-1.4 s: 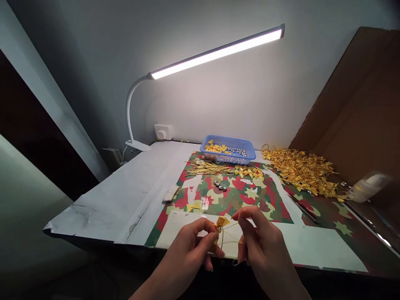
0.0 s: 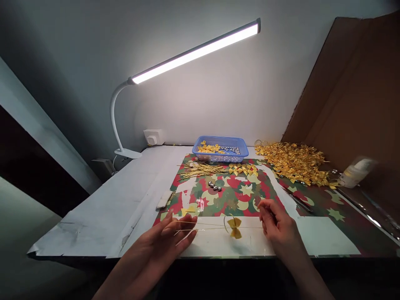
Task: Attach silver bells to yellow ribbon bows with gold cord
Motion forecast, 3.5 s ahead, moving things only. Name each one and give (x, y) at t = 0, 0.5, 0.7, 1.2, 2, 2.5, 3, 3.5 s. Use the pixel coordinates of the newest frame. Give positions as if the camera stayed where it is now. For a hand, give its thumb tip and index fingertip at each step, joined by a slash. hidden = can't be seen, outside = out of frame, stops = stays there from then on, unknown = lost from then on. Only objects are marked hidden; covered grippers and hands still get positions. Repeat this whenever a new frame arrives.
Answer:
yellow ribbon bow with silver bell and gold loop: (234, 227) (222, 245) (222, 235) (220, 225) (216, 236) (219, 229) (224, 235) (218, 244)
needle with yellow thread: (261, 211) (248, 215) (249, 212) (244, 207) (236, 212) (240, 212) (251, 222) hidden
left hand: (178, 217)/(170, 233) (200, 215)/(187, 231) (207, 220)/(197, 234) (182, 212)/(181, 221) (204, 219)/(200, 228) (220, 224)/(210, 237) (220, 226)/(214, 245) (219, 231)/(218, 251)
right hand: (258, 207)/(256, 212) (248, 209)/(245, 217) (249, 207)/(247, 215) (246, 204)/(244, 213) (237, 209)/(235, 218) (242, 211)/(241, 221) (246, 217)/(240, 215) (220, 239)/(220, 253)

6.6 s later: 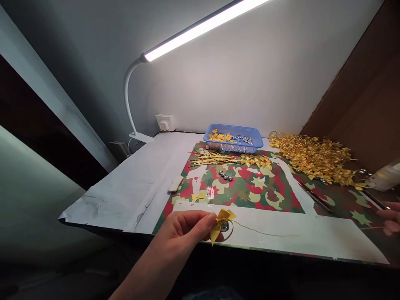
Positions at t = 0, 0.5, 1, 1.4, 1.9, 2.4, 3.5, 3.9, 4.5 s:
yellow ribbon bow with silver bell and gold loop: (223, 222) (242, 219) (258, 217) (256, 218) (251, 222) (254, 225) (252, 224) (248, 220) (246, 222)
black and red thread snips: (317, 199) (317, 199) (311, 185) (290, 223) (264, 240) (262, 237) (279, 206) stops

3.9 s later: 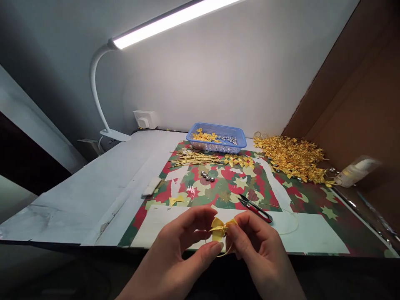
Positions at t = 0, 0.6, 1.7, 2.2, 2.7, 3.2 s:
yellow ribbon bow with silver bell and gold loop: (222, 228) (219, 231) (218, 229) (211, 236) (212, 228) (210, 233)
left hand: (225, 241)/(220, 218) (221, 232)/(223, 236) (221, 228)/(221, 229) (218, 232)/(224, 233) (214, 228)/(212, 219) (216, 229)/(217, 223)
right hand: (231, 223)/(229, 240) (224, 236)/(220, 243) (226, 225)/(223, 230) (236, 223)/(235, 244) (230, 230)/(228, 220) (234, 223)/(227, 214)

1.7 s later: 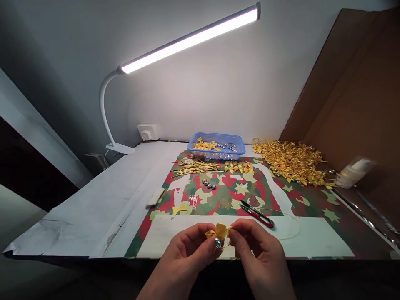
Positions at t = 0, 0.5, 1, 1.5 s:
yellow ribbon bow with silver bell and gold loop: (220, 235) (214, 241) (215, 234) (213, 239)
left hand: (222, 233)/(223, 234) (220, 237)/(226, 238) (216, 234)/(214, 225) (218, 234)/(219, 229)
right hand: (228, 230)/(226, 236) (237, 227)/(238, 249) (231, 234)/(230, 226) (235, 228)/(228, 220)

